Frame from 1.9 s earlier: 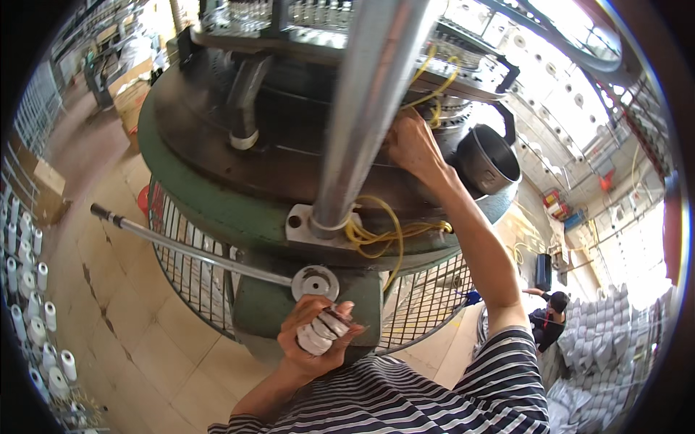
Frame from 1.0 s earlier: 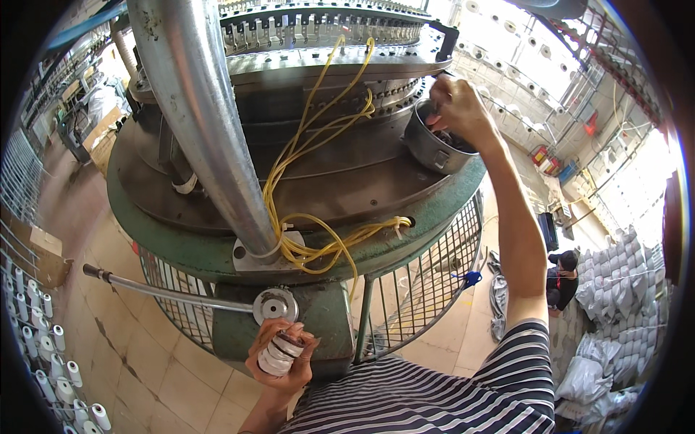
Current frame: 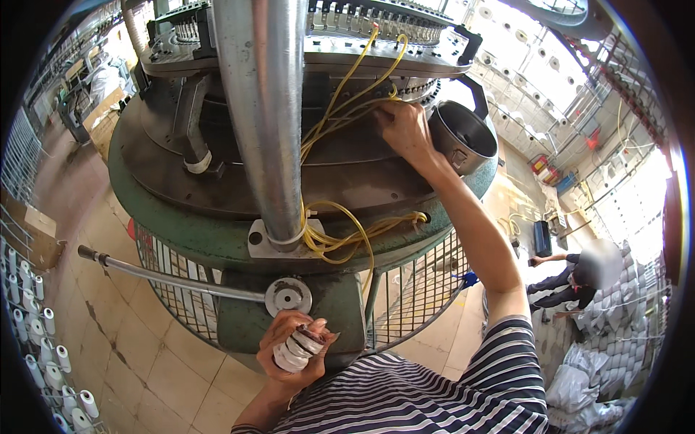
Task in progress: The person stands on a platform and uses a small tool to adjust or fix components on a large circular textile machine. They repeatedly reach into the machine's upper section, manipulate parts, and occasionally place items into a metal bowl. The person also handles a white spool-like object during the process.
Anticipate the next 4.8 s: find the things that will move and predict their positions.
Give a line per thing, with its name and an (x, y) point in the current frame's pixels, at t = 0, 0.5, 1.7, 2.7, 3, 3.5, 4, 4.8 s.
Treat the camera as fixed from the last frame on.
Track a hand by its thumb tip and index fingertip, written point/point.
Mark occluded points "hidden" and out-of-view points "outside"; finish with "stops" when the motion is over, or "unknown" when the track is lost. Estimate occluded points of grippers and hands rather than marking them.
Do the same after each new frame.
left hand: (334, 333)/(293, 329) (332, 335)/(320, 330) (326, 330)/(287, 319) (324, 327)/(285, 321) (324, 328)/(287, 320) (329, 329)/(292, 323) stops
right hand: (379, 115)/(375, 108) (374, 105)/(372, 98) (454, 118)/(452, 115) (440, 128)/(438, 120) (447, 119)/(443, 103) (396, 112)/(398, 104) (384, 109)/(381, 102) (392, 111)/(380, 103)

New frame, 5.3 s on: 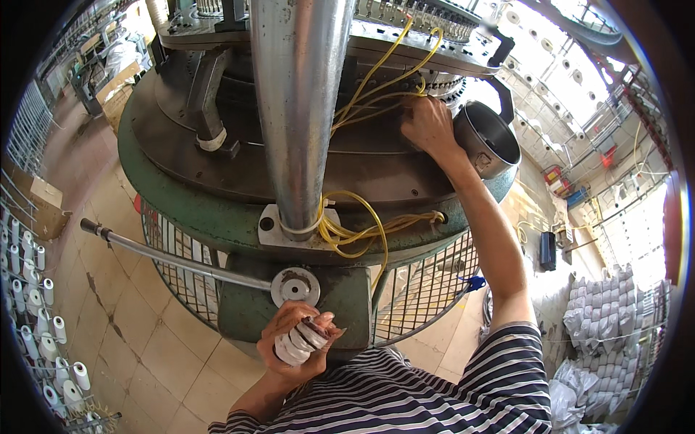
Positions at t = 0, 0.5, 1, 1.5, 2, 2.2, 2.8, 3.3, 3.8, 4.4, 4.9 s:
left hand: (339, 329)/(309, 314) (239, 328)/(212, 322) (291, 371)/(275, 365) (310, 369)/(288, 368) (305, 369)/(297, 369) (306, 372)/(292, 368) (316, 369)/(306, 369) (325, 364)/(310, 365) (323, 363)/(307, 363) (327, 364)/(313, 367) (328, 365)/(307, 365)
right hand: (410, 115)/(405, 105) (385, 100)/(402, 89) (390, 94)/(399, 86) (389, 99)/(387, 100) (381, 101)/(377, 103) (380, 101)/(377, 104) (379, 101)/(388, 102) (386, 102)/(398, 100) (384, 104)/(400, 102) (389, 102)/(400, 101) (390, 102)/(399, 95)

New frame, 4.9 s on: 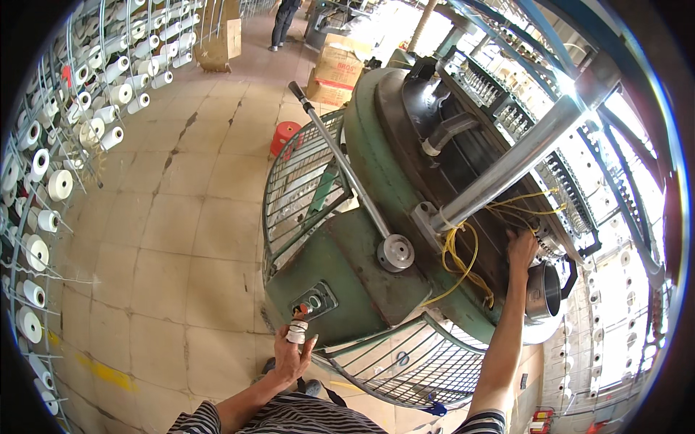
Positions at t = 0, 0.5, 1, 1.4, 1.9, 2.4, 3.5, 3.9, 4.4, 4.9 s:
left hand: (313, 338)/(304, 321) (315, 341)/(306, 324) (314, 341)/(304, 325) (296, 332)/(288, 322) (421, 354)/(422, 338) (519, 322)/(534, 309) (543, 318)/(553, 311) (547, 317)/(553, 315) (546, 314)/(549, 313) (545, 316)/(546, 312)
right hand: (510, 232)/(517, 233) (513, 234)/(519, 232) (510, 233)/(519, 233) (505, 238)/(510, 241) (516, 286)/(520, 269) (553, 283)/(553, 274) (566, 260)/(566, 255) (557, 251)/(559, 246) (542, 258)/(542, 258) (543, 256)/(540, 256)

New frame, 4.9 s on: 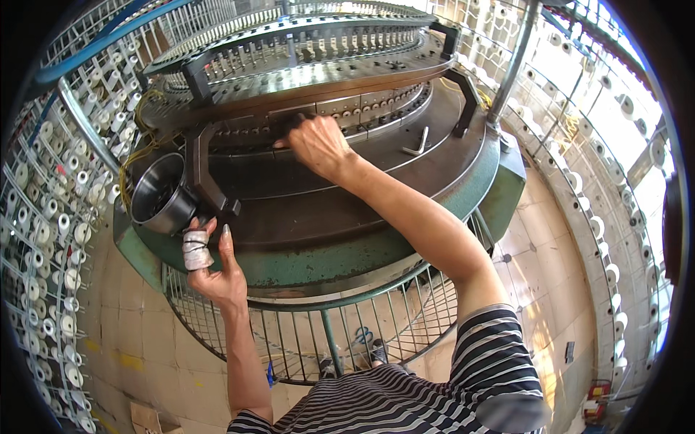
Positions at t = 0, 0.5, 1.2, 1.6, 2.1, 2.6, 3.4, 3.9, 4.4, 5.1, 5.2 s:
left hand: (223, 232)/(214, 224) (212, 240)/(198, 230) (180, 282)/(176, 280) (195, 297)/(200, 302) (191, 292)/(194, 298) (189, 293)/(194, 298) (189, 292)/(198, 303) (190, 290)/(199, 304) (189, 291)/(199, 308) (192, 292)/(197, 300) (192, 291)/(198, 300)
right hand: (292, 141)/(303, 144) (296, 145)/(305, 141) (298, 146)/(310, 149) (295, 147)/(312, 143) (294, 145)/(310, 141) (372, 116)/(383, 113) (371, 117)/(390, 117) (370, 118)/(381, 117) (370, 115)/(382, 118) (376, 119)/(385, 118) (380, 119)/(387, 119)

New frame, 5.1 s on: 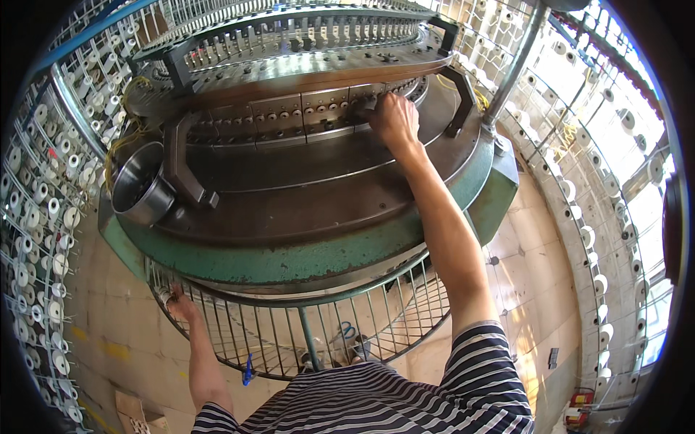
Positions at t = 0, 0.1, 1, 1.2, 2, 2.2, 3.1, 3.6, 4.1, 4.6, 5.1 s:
L-shaped metal hex key: (411, 141) (411, 141) (411, 141) (411, 141) (411, 141) (411, 141) (405, 115) (377, 100) (384, 94) (387, 93) (375, 104)
right hand: (366, 113)/(376, 113) (370, 113)/(377, 114) (334, 131)/(336, 122) (334, 129)/(342, 127) (326, 131)/(336, 128) (322, 127)/(334, 126) (391, 111)/(392, 105) (374, 99)/(373, 97) stops

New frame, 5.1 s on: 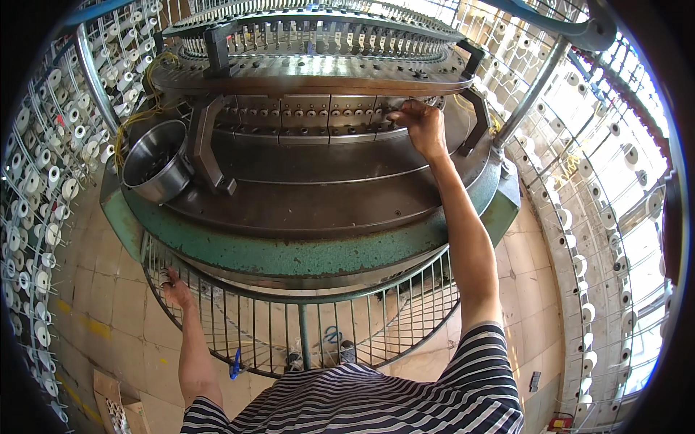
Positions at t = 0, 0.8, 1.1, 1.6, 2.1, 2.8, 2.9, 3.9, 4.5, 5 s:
L-shaped metal hex key: (397, 115) (404, 110) (410, 107) (406, 111) (405, 111) (410, 109) (403, 107) (405, 113) (402, 114) (360, 107)
right hand: (395, 111)/(396, 110) (390, 114)/(395, 110) (391, 112)/(396, 108) (390, 112)/(394, 110) (390, 113)/(393, 111) (394, 115)/(395, 107) (395, 117)/(396, 108) (397, 118)/(403, 116) (400, 118)/(407, 120) (375, 115)/(376, 105)

